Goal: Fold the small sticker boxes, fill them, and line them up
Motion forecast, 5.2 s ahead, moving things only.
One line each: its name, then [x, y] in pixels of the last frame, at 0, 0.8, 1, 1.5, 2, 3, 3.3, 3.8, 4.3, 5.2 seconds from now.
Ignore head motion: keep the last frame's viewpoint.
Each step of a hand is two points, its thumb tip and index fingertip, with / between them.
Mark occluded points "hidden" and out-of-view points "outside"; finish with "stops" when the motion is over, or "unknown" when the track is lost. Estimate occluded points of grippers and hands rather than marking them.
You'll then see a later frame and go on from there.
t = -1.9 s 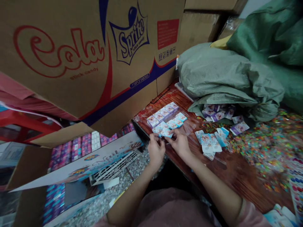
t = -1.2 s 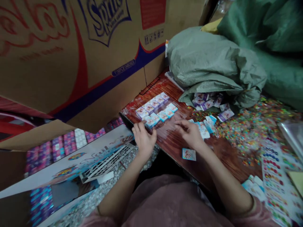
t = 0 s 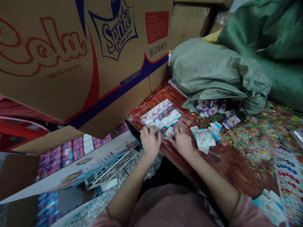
blue and white sticker box: [170, 132] [169, 130] [166, 130] [162, 123] [163, 120] stops
blue and white sticker box: hidden hidden hidden hidden hidden [202, 137] [202, 142] [213, 154] [234, 168] [238, 172]
colorful nail sticker strip: [289, 183] [289, 183] [289, 183] [289, 183] [289, 183] [289, 183] [289, 183] outside outside outside
left hand: [158, 130]/[156, 128] [156, 130]/[155, 131] [155, 131]/[155, 131] [154, 131]/[155, 132] [154, 131]/[155, 132] [164, 134]/[159, 129] [192, 147]/[203, 138] [230, 162]/[220, 150] [258, 181]/[243, 170] [262, 187]/[246, 178]
right hand: [167, 136]/[172, 130] [170, 135]/[171, 132] [166, 133]/[166, 130] [161, 127]/[160, 124] [171, 129]/[166, 127] [192, 140]/[197, 135] [197, 146]/[198, 142] [290, 184]/outside [292, 189]/[300, 184] [296, 186]/[294, 183]

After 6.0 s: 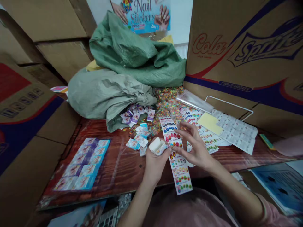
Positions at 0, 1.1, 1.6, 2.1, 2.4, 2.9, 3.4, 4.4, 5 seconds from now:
blue and white sticker box: [158, 148] [147, 149] [152, 152] [155, 153] [152, 152] [163, 154] [166, 158] stops
colorful nail sticker strip: [176, 155] [161, 164] [166, 161] [169, 156] [161, 155] [166, 152] [167, 152] hidden hidden
small clear candy packet: hidden hidden hidden hidden hidden hidden [179, 133] [168, 152] hidden
left hand: [173, 147]/[167, 146] [163, 151]/[156, 148] [167, 155]/[160, 155] [168, 157]/[163, 153] [163, 154]/[159, 151] [170, 159]/[165, 157] [171, 156]/[170, 157] [171, 158]/[170, 157] [170, 160]/[170, 158]
right hand: [175, 148]/[174, 132] [166, 162]/[162, 149] [173, 150]/[166, 144] [170, 152]/[165, 149] [165, 167]/[161, 151] [172, 154]/[168, 155] [179, 134]/[179, 134] [169, 152]/[167, 153] [169, 156]/[167, 156]

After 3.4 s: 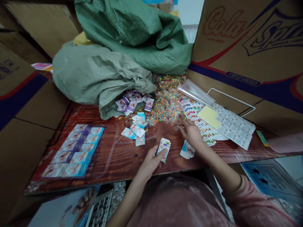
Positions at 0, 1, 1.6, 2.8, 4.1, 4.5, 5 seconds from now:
blue and white sticker box: [163, 149] [162, 149] [161, 150] [165, 150] [162, 152] [161, 152] [150, 157]
small clear candy packet: [178, 125] [165, 143] hidden hidden hidden hidden hidden
left hand: [169, 148]/[167, 149] [168, 150]/[167, 149] [167, 152]/[168, 150] [165, 150]/[165, 144] [161, 147]/[159, 144] [160, 147]/[158, 145] [149, 149]/[150, 147]
right hand: [178, 126]/[178, 126] [167, 144]/[165, 145] [167, 148]/[165, 148] [167, 143]/[166, 141] [167, 145]/[164, 143] [167, 147]/[162, 146] [157, 153]/[149, 152]

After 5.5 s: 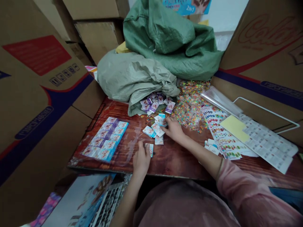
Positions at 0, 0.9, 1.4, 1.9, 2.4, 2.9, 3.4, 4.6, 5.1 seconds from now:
blue and white sticker box: [162, 122] [174, 144] [176, 145] [188, 135] [185, 132] [182, 136] [182, 143] [172, 142] [174, 142]
colorful nail sticker strip: [219, 132] [215, 123] [222, 130] [219, 138] [201, 143] [191, 151] [194, 153] [186, 150] [189, 150]
colorful nail sticker strip: hidden hidden hidden hidden [221, 126] [227, 120] [226, 122] stops
left hand: [147, 145]/[145, 142] [183, 143]/[179, 144] [185, 143]/[183, 146] [202, 139]/[198, 136] [197, 135]/[189, 129] [193, 140]/[185, 137] [193, 146]/[186, 143] [182, 148]/[177, 141] [187, 151]/[180, 143]
right hand: [161, 126]/[163, 123] [212, 131]/[218, 128] [221, 123]/[224, 126] [218, 130]/[219, 133] [204, 134]/[205, 140] [205, 133]/[204, 123] [200, 139]/[196, 135] [185, 162]/[184, 145] [190, 158]/[186, 143]

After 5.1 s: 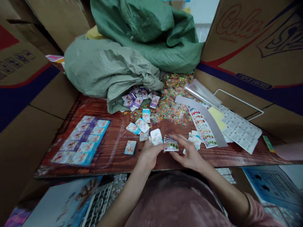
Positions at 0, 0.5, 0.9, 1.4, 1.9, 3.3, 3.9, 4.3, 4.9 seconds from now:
blue and white sticker box: [156, 137] [156, 137] [157, 138] [167, 141] [172, 146] [168, 144] [167, 144] [168, 144] [165, 146]
colorful nail sticker strip: [171, 144] [171, 146] [170, 145] [185, 130] [175, 146] [170, 139] [169, 139] hidden hidden
small clear candy packet: hidden hidden hidden hidden hidden [177, 134] [176, 138] [173, 140] [168, 143]
left hand: [170, 145]/[163, 137] [168, 144]/[162, 139] [166, 139]/[165, 141] [171, 143]/[167, 137] [170, 149]/[169, 143] [172, 145]/[168, 144] [170, 143]/[168, 143] [171, 143]/[169, 144] [169, 142]/[166, 145]
right hand: [173, 151]/[168, 137] [179, 147]/[168, 145] [177, 148]/[169, 143] [187, 133]/[182, 131] [174, 146]/[173, 150] [181, 134]/[181, 128] [180, 135]/[176, 135] [178, 137]/[174, 136] [178, 134]/[176, 131]

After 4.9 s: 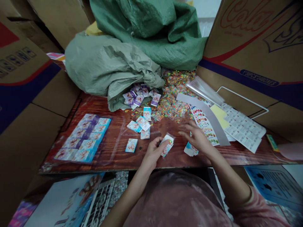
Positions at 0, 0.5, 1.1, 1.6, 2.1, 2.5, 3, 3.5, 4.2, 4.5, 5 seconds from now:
blue and white sticker box: [166, 144] [167, 143] [169, 144] [170, 145] [173, 146] [170, 147] [169, 148] [160, 149] [129, 142] [131, 141] [127, 143]
colorful nail sticker strip: [208, 112] [208, 112] [208, 112] [208, 112] [208, 112] [208, 112] [208, 112] [208, 112] [203, 111] [204, 110] [180, 123]
left hand: [170, 140]/[167, 143] [171, 143]/[170, 142] [168, 138]/[168, 138] [171, 140]/[168, 139] [172, 144]/[172, 140] [168, 142]/[167, 139] [169, 144]/[167, 139] [162, 143]/[161, 140] [129, 138]/[127, 136] [133, 139]/[128, 136] [176, 130]/[176, 125]
right hand: [179, 133]/[177, 129] [171, 139]/[172, 141] [172, 145]/[169, 144] [173, 139]/[170, 135] [176, 139]/[174, 138] [174, 142]/[170, 139] [172, 140]/[171, 140] [165, 149]/[159, 144] [209, 114]/[216, 108] [204, 117]/[205, 116] [185, 129]/[179, 129]

